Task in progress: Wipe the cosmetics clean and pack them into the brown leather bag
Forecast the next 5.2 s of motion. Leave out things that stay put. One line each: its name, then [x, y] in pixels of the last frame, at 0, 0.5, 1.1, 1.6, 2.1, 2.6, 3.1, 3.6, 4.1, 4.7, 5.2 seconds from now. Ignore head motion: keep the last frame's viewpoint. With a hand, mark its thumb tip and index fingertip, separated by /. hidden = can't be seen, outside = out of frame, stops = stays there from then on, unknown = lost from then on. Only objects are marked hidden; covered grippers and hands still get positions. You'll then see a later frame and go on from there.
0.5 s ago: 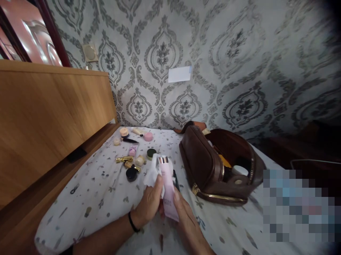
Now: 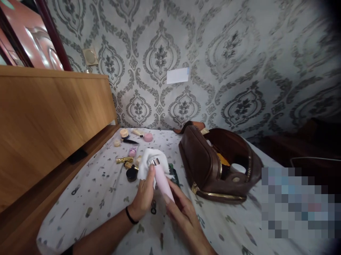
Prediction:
pink cosmetic tube: [163, 182] [173, 194] [170, 202] [165, 199] [163, 187] [173, 167] [162, 193] [157, 190] [158, 189] [165, 186] [164, 191]
white wipe: [159, 174] [166, 174] [155, 168] [152, 167] [151, 165] [175, 186] [150, 165] [148, 177] [148, 179] [159, 191] [155, 192]
right hand: [164, 194]/[160, 177] [176, 184]/[167, 178] [168, 188]/[162, 184] [166, 188]/[159, 192] [166, 191]/[163, 179] [184, 184]/[173, 181] [161, 199]/[154, 207] [162, 197]/[152, 200] [162, 195]/[152, 198] [175, 185]/[172, 176] [173, 190]/[171, 190]

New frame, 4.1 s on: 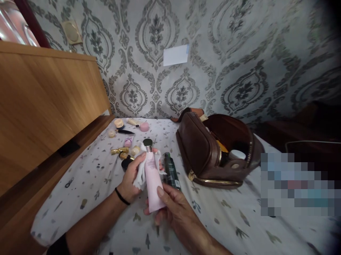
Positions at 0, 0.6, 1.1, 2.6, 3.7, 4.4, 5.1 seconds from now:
pink cosmetic tube: [153, 180] [160, 176] [160, 181] [162, 162] [159, 168] [165, 162] [170, 186]
white wipe: [142, 170] [155, 181] [150, 182] [156, 178] [147, 167] [153, 168] [143, 182]
left hand: [147, 153]/[156, 153] [153, 187]/[156, 183] [153, 183]/[152, 178] [171, 174]/[166, 168] [165, 163]/[157, 156] [174, 175]/[171, 161] [159, 178]/[154, 173]
right hand: [157, 186]/[148, 189] [171, 175]/[168, 165] [169, 181]/[167, 180] [162, 186]/[162, 181] [155, 198]/[158, 194] [173, 190]/[158, 200] [177, 178]/[170, 173]

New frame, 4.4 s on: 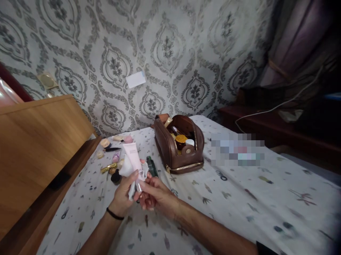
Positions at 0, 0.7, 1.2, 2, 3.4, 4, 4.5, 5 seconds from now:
pink cosmetic tube: [135, 163] [144, 180] [143, 173] [137, 163] [145, 164] [149, 156] [168, 128] [170, 116]
white wipe: [128, 170] [123, 184] [127, 180] [133, 173] hidden hidden hidden [138, 173]
left hand: [140, 169]/[144, 161] [136, 177]/[134, 175] unknown
right hand: [139, 179]/[136, 193] [141, 171]/[143, 171] [147, 171]/[143, 170] [147, 189]/[146, 164] [146, 180]/[146, 174] [167, 162]/[159, 166] [196, 147]/[175, 158] [188, 170]/[172, 176]

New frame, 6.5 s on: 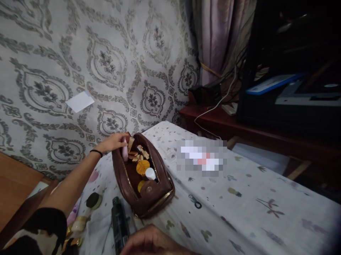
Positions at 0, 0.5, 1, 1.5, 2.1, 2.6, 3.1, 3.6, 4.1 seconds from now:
black cosmetic tube with silver cap: [69, 198] [69, 198] [69, 198] [69, 198] [69, 198] [69, 198] [72, 193] [101, 240] [106, 244]
left hand: [127, 144]/[130, 139] [126, 145]/[130, 139] [128, 142]/[129, 135] [104, 159]/[106, 155] [57, 220]/[62, 214] [55, 217]/[60, 212] [70, 196]/[70, 194] [84, 251]/[99, 233] [83, 254]/[93, 232]

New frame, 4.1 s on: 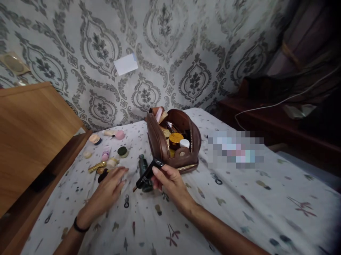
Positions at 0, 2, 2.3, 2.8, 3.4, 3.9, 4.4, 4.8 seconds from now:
white wipe: [128, 183] [125, 181] [118, 168] [118, 162] [119, 162] [127, 171] [122, 166] [111, 177]
black cosmetic tube with silver cap: [148, 175] [127, 165] [125, 165] [125, 160] [124, 160] [132, 177] [137, 183] [130, 183]
left hand: [123, 177]/[128, 169] [128, 171]/[120, 161] [122, 163]/[119, 155] [123, 167]/[126, 160] [123, 167]/[125, 157] [136, 159]/[125, 153] [121, 153]/[124, 156] [111, 155]/[116, 161]

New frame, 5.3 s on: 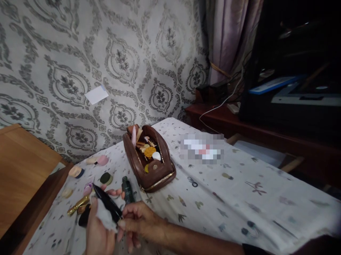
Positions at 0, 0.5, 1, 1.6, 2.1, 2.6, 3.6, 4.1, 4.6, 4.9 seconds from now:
white wipe: [106, 215] [118, 215] [84, 226] [107, 228] outside outside [106, 249] [96, 235] [99, 236] [116, 242]
black cosmetic tube with silver cap: [109, 203] [104, 194] [97, 216] [110, 203] [116, 228] [118, 226] [111, 232] [109, 229] [105, 228] [106, 210]
left hand: [101, 198]/[105, 192] [116, 197]/[111, 191] [71, 195]/[88, 198] [106, 202]/[107, 216] [112, 213]/[123, 234] [112, 254]/[119, 239] [114, 218]/[103, 197] [95, 202]/[92, 209] [83, 209]/[99, 198] [124, 229]/[107, 193]
right hand: [117, 226]/[120, 224] [116, 230]/[126, 221] [110, 233]/[119, 236] [115, 218]/[115, 210] [119, 206]/[121, 211] [120, 200]/[125, 204] [113, 222]/[116, 212] outside/[115, 230] [107, 250]/[111, 240] [112, 229]/[108, 231]

